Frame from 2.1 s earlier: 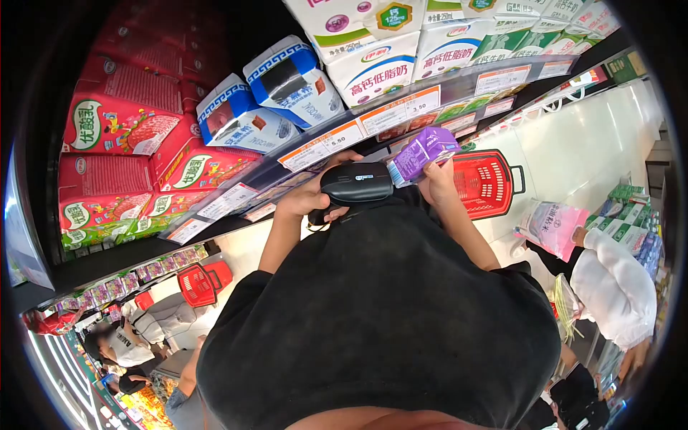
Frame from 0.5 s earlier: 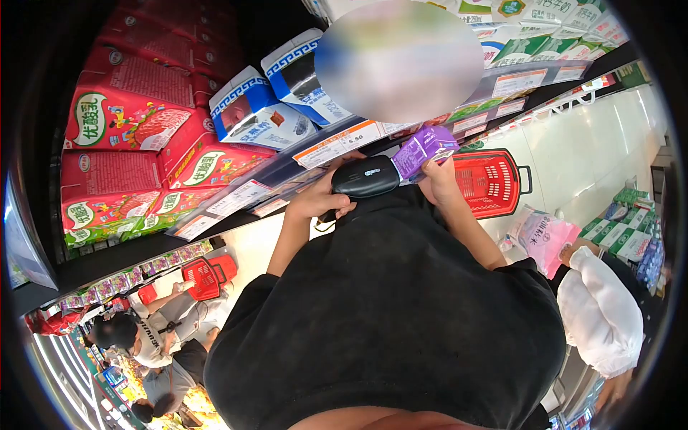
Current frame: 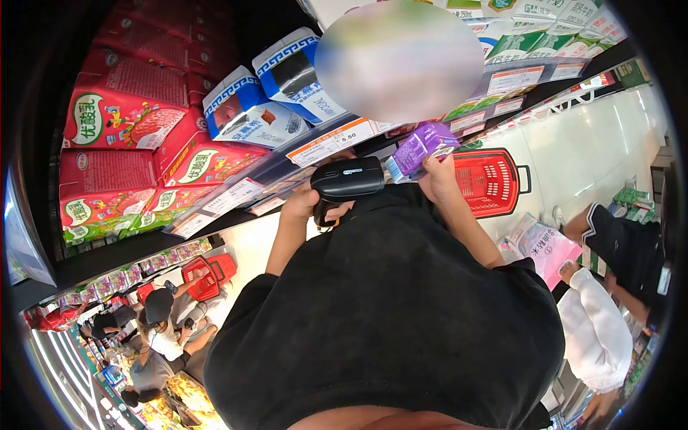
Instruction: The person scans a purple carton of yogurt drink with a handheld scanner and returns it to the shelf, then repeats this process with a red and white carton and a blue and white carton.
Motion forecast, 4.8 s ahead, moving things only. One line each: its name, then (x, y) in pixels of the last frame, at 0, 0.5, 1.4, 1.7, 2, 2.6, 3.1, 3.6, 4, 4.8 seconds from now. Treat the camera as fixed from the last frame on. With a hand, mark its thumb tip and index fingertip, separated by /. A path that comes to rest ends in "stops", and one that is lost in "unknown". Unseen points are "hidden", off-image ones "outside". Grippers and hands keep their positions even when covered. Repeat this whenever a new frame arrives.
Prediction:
black handheld barcode scanner: (347, 180) (314, 211) (293, 242) (297, 237) (306, 231) (340, 211) (341, 214) (337, 216) (335, 210) (328, 203)
purple yogurt drink carton: (423, 149) (368, 178) (343, 168) (336, 165) (329, 163) stops
red and white carton: hidden hidden hidden hidden (393, 135) (405, 132) (405, 130) (403, 130) (390, 144) (410, 171)
left hand: (312, 196)/(352, 157) (264, 221)/(324, 185) (249, 263)/(302, 215) (254, 258)/(305, 213) (256, 246)/(317, 207) (296, 221)/(351, 189) (293, 225)/(350, 193) (289, 227)/(347, 195) (290, 218)/(346, 190) (282, 212)/(341, 183)
right hand: (423, 158)/(420, 131) (364, 187)/(363, 157) (295, 167)/(295, 149) (281, 171)/(278, 152) (325, 174)/(322, 149) (378, 122)/(422, 98) (378, 120)/(426, 96) (379, 121)/(425, 96) (376, 144)/(397, 100) (433, 173)/(388, 150)

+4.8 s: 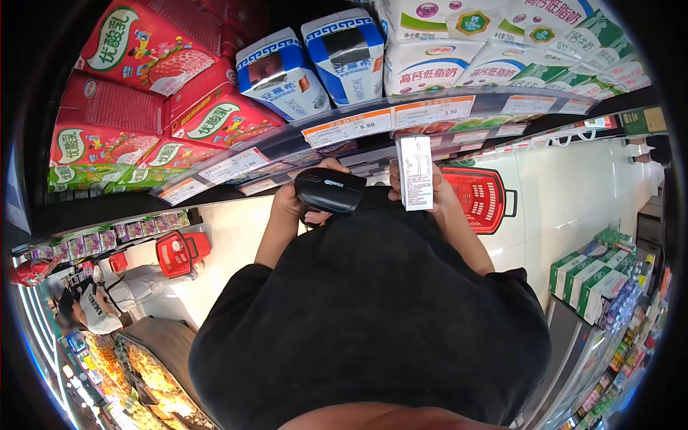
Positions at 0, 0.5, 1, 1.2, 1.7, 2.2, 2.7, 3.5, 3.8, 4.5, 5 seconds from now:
black handheld barcode scanner: (329, 190) (330, 187) (339, 183) (344, 183) (366, 178) (370, 177) (362, 182) (361, 201) (360, 204) (361, 209) (364, 204)
red and white carton: (415, 172) (423, 189) (427, 180) (425, 174) (435, 163) (434, 164) (429, 165) (405, 193) (401, 192) (404, 185) (399, 190)
left hand: (282, 191)/(344, 173) (282, 187)/(346, 173) (292, 180)/(356, 168) (305, 180)/(359, 167) (344, 183)/(375, 161) (348, 181)/(380, 160) (326, 179)/(377, 163) (321, 185)/(376, 184) (330, 192)/(375, 184) (324, 203)/(377, 194) (330, 199)/(379, 190)
right hand: (437, 177)/(394, 148) (458, 163)/(404, 145) (451, 159)/(414, 158) (442, 165)/(414, 154) (427, 162)/(447, 145) (424, 164)/(450, 140) (477, 154)/(443, 134) (416, 155)/(389, 162) (413, 160)/(398, 158) (422, 158)/(404, 160) (414, 161)/(399, 161)

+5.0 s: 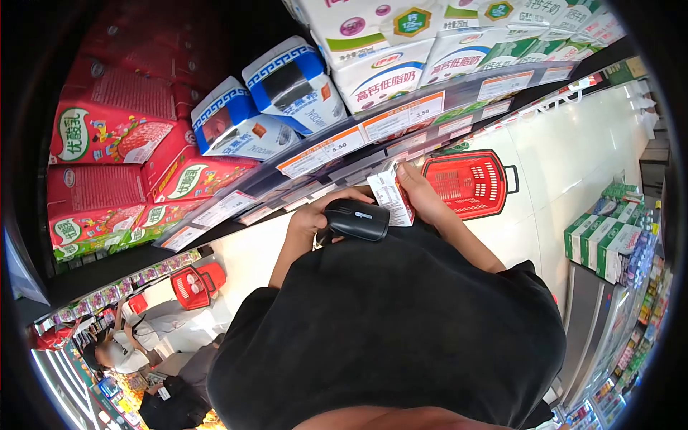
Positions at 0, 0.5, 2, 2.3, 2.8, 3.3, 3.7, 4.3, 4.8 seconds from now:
black handheld barcode scanner: (356, 219) (347, 229) (345, 230) (346, 229) (354, 201) (362, 177) (394, 176) (418, 165) (407, 171)
red and white carton: (392, 196) (394, 172) (392, 134) (392, 135) (400, 133) (384, 130) stops
left hand: (321, 222)/(370, 201) (306, 234)/(363, 210) (305, 230)/(361, 214) (308, 230)/(362, 213) (317, 236)/(356, 150) (360, 207)/(363, 156) (384, 201)/(397, 157) (409, 190)/(412, 144) (397, 196)/(404, 148)
right hand: (401, 164)/(386, 166) (393, 204)/(407, 156) (365, 119)/(419, 94) (363, 123)/(418, 93) (380, 132)/(413, 110) (429, 106)/(434, 97) (433, 100)/(434, 91) (441, 99)/(439, 90) (435, 118)/(443, 111)

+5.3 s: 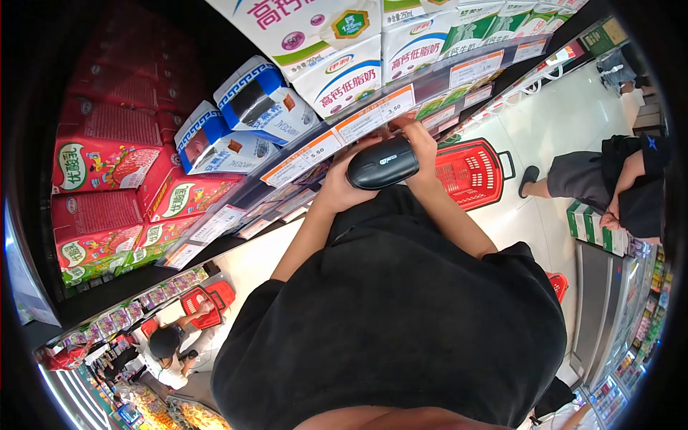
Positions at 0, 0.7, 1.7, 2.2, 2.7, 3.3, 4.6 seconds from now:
black handheld barcode scanner: (382, 163) (387, 171) (363, 237) (356, 251) (345, 246) (344, 239) (326, 222)
left hand: (377, 189)/(377, 142) (381, 194)/(382, 149) (363, 256)/(357, 219) (355, 266)/(350, 234) (346, 262)/(340, 229) (345, 255)/(338, 220) (330, 241)/(320, 202)
right hand: (390, 137)/(393, 122) (403, 126)/(407, 117) (394, 124)/(393, 104) (330, 108)/(333, 85) (322, 99)/(319, 72) (317, 100)/(310, 78) (361, 76)/(357, 52)

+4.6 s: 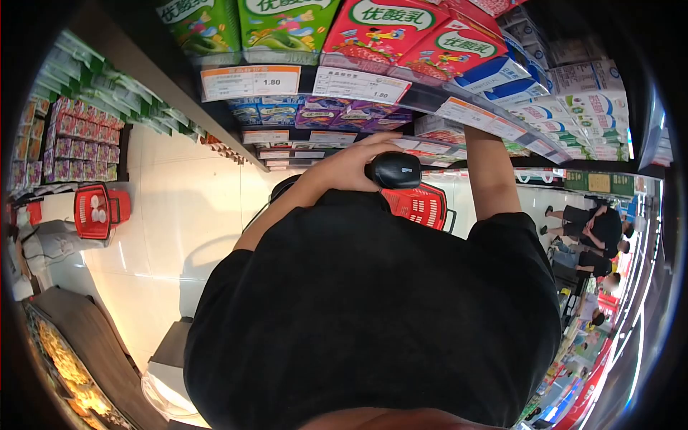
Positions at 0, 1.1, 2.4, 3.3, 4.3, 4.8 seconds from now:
black handheld barcode scanner: (393, 171) (393, 189) (405, 171) (431, 186) (445, 170) (444, 170)
white carton with bluish print: hidden (462, 191) (453, 159) (477, 147) (476, 139) (494, 140)
left hand: (379, 191)/(405, 151) (376, 215)/(403, 177) (403, 198)/(420, 147) (414, 201)/(439, 170) (432, 185)/(452, 159) (432, 185)/(449, 159)
right hand: (455, 92)/(467, 77) (500, 188)/(477, 164) (439, 171)/(461, 148) (467, 148)/(494, 144) (469, 138)/(490, 137) (484, 125)/(507, 139)

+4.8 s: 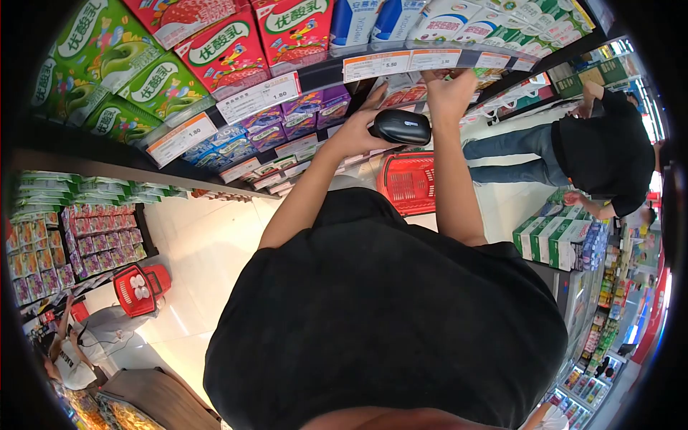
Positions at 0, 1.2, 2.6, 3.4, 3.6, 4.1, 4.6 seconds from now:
black handheld barcode scanner: (401, 128) (400, 133) (377, 178) (391, 130) (393, 122) (400, 116) (410, 109)
red and white carton: (396, 92) (396, 92) hidden (408, 86) (405, 89) hidden hidden
left hand: (396, 148)/(402, 116) (395, 153)/(400, 117) (364, 203)/(380, 156) (393, 149)/(396, 114) (393, 142)/(395, 110) (395, 135)/(396, 108) (407, 127)/(403, 100)
right hand: (420, 67)/(452, 68) (425, 80)/(453, 75) (349, 69)/(371, 54) (389, 77)/(431, 73) (385, 84)/(417, 80) (388, 81)/(403, 77) (393, 99)/(400, 96)

